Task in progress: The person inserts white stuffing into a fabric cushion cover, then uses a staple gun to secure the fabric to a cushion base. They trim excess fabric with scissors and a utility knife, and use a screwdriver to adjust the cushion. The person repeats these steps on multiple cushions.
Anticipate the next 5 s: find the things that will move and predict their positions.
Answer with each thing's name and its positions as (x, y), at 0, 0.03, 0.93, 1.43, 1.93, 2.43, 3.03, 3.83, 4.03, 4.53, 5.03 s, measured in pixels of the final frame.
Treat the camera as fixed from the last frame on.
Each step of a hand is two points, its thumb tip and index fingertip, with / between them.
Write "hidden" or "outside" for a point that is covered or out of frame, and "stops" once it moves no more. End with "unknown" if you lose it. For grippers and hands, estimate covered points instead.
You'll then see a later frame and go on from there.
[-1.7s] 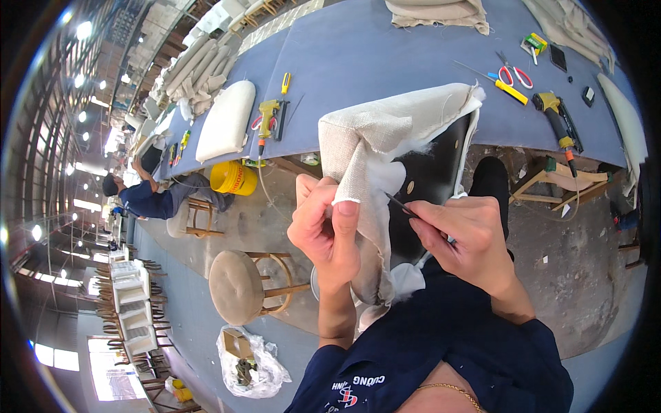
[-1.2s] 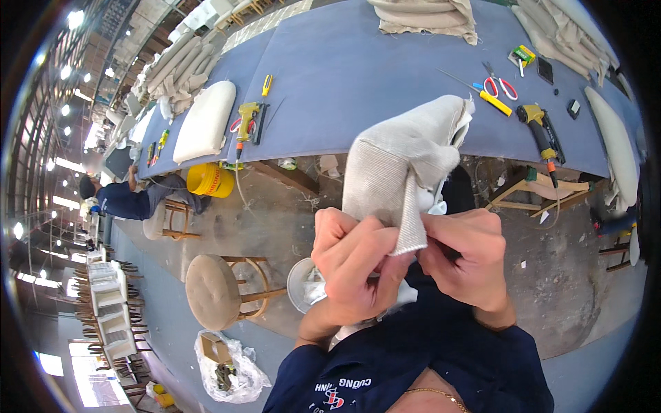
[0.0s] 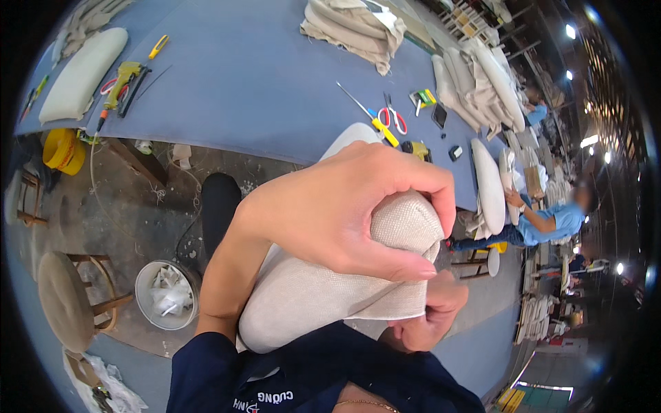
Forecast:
beige fabric-covered seat cushion with black base: (346, 263) (346, 265) (363, 235) (342, 232) (309, 162) (314, 165) (313, 159) (316, 172) (315, 178) (322, 176) (324, 180)
thin dark metal tucking rod: hidden hidden hidden hidden (303, 207) (315, 191) (330, 186) hidden hidden hidden hidden
left hand: (413, 272)/(434, 232) (411, 273)/(432, 233) (375, 288)/(416, 237) (361, 284)/(399, 224) (263, 179)/(275, 124) (250, 164)/(274, 127) (258, 186)/(285, 151) (325, 209)/(319, 142) (332, 213)/(331, 143) (332, 212)/(324, 136) (340, 212)/(339, 150)
right hand: (381, 308)/(381, 310) (382, 307)/(382, 310) (360, 304)/(363, 308) (345, 302)/(349, 302) (322, 217)/(328, 197) (331, 202)/(346, 183) (328, 196)/(343, 173) (358, 194)/(365, 167) (362, 200)/(367, 166) (366, 184)/(382, 178) (368, 183)/(376, 176)

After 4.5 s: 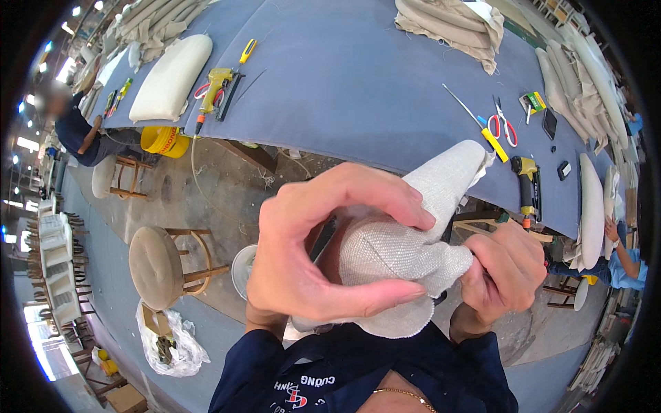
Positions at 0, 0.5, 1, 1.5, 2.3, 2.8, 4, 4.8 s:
beige fabric-covered seat cushion with black base: (403, 243) (405, 244) (428, 228) (433, 242) (429, 259) (388, 281) (362, 257) (385, 203)
thin dark metal tucking rod: hidden hidden hidden hidden hidden hidden (401, 101) (465, 144)
left hand: (402, 287)/(405, 212) (411, 285)/(418, 231) (413, 285)/(391, 241) (426, 291)/(420, 253) (443, 292)/(445, 232) (442, 278)/(447, 240) (307, 312)/(303, 252) (332, 287)/(300, 251)
right hand: (448, 252)/(470, 240) (451, 250)/(465, 235) (446, 250)/(466, 237) (454, 252)/(465, 241) (476, 264)/(485, 253) (503, 264)/(498, 254) (417, 108)/(429, 130) (494, 153)/(472, 142)

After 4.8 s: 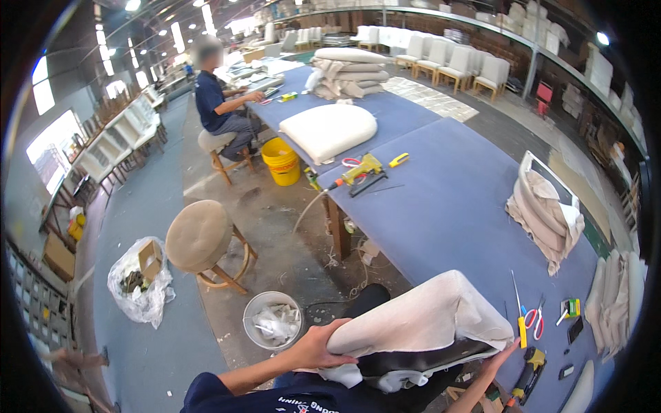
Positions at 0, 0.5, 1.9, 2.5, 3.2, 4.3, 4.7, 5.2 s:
beige fabric-covered seat cushion with black base: (423, 332) (452, 252) (453, 194) (440, 186) (447, 171) (505, 185) (510, 194) (508, 201)
yellow and black pneumatic staple gun: (530, 372) (530, 372) (530, 372) (530, 372) (530, 372) (530, 372) (530, 372) (519, 382)
left hand: (355, 360)/(354, 322) (398, 274)/(403, 218) outside (408, 129)/(459, 132) outside (480, 157)/(468, 128) (479, 160)/(470, 130) (479, 163)/(473, 134)
right hand: (518, 339)/(507, 325) (524, 304)/(516, 296) (516, 119)/(526, 132) (500, 117)/(510, 131) (503, 129)/(508, 142) (497, 245)/(513, 227) (508, 332)/(520, 336) (515, 366)/(533, 366)

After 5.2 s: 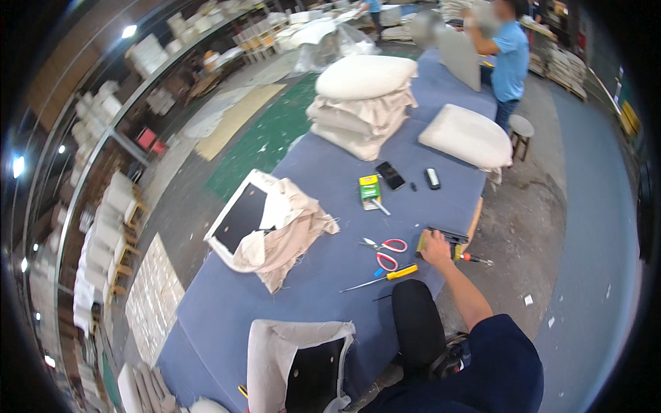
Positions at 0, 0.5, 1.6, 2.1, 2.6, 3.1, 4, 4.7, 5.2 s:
beige fabric-covered seat cushion with black base: (299, 367) (282, 388) (282, 385) (282, 397) (288, 400) (284, 388) (284, 401) (283, 396) (285, 401)
yellow and black pneumatic staple gun: (442, 246) (438, 231) (280, 361) (259, 368) (274, 374) (287, 375) (280, 382) (283, 402) (284, 402)
left hand: outside/(250, 411) (284, 410)/(248, 406) (234, 318)/(242, 313) (249, 332)/(233, 317) (260, 342)/(238, 316) (234, 323)/(247, 318) (259, 361)/(232, 327) (242, 353)/(248, 341) (262, 372)/(242, 348)
right hand: (425, 252)/(425, 229) (433, 236)/(430, 219) (293, 342)/(296, 329) (276, 343)/(273, 327) (289, 350)/(287, 338) (297, 352)/(297, 334) (292, 367)/(296, 349) (297, 375)/(300, 364) (297, 383)/(299, 364)

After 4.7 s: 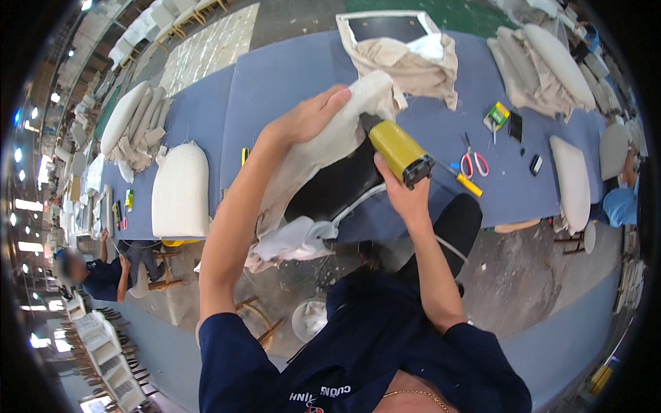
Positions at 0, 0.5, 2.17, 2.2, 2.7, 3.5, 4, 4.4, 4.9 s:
beige fabric-covered seat cushion with black base: (320, 170) (330, 173) (327, 172) (327, 171) (315, 178) (319, 173) (348, 197) (371, 203) (382, 165)
yellow and black pneumatic staple gun: (397, 151) (405, 151) (364, 183) (364, 185) (347, 196) (339, 217) (472, 190) (494, 185) (499, 195)
left hand: (344, 93)/(343, 95) (340, 126)/(357, 85) (311, 156)/(342, 103) (315, 158)/(343, 104) (311, 138)/(310, 127) (293, 186)/(316, 123) (285, 270)/(268, 232) (298, 278)/(276, 240) (355, 227)/(336, 162)
right hand: (373, 157)/(382, 151) (367, 164)/(379, 151) (343, 196)/(353, 180) (344, 197)/(353, 181) (347, 202)/(353, 187) (332, 223)/(334, 209) (473, 208)/(480, 188) (496, 199)/(501, 187) (462, 182)/(462, 175)

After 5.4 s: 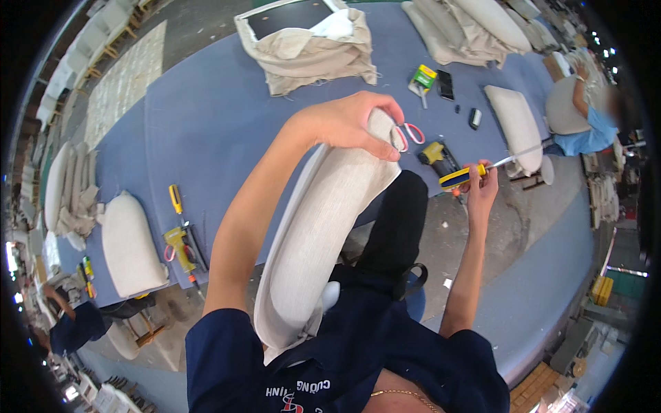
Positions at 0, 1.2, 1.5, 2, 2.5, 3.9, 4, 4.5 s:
beige fabric-covered seat cushion with black base: (325, 227) (343, 243) (341, 241) (342, 239) (281, 224) (265, 216) (261, 221) (278, 201)
long screwdriver with yellow and blue handle: (477, 170) (535, 267) (504, 252) (394, 240) (425, 222) (372, 220) (369, 217) (380, 170)
left hand: (394, 160)/(394, 124) (418, 146)/(403, 155) (413, 144)/(400, 153) (414, 147)/(400, 155) (320, 110)/(332, 111) (310, 124)/(308, 98) (318, 111)/(313, 104) (342, 93)/(338, 105)
right hand: (473, 165)/(475, 163) (528, 276)/(525, 234) (492, 272)/(510, 231) (451, 273)/(451, 233) (416, 203)/(405, 202) (362, 211)/(364, 210) (363, 211)/(366, 208) (369, 178)/(376, 168)

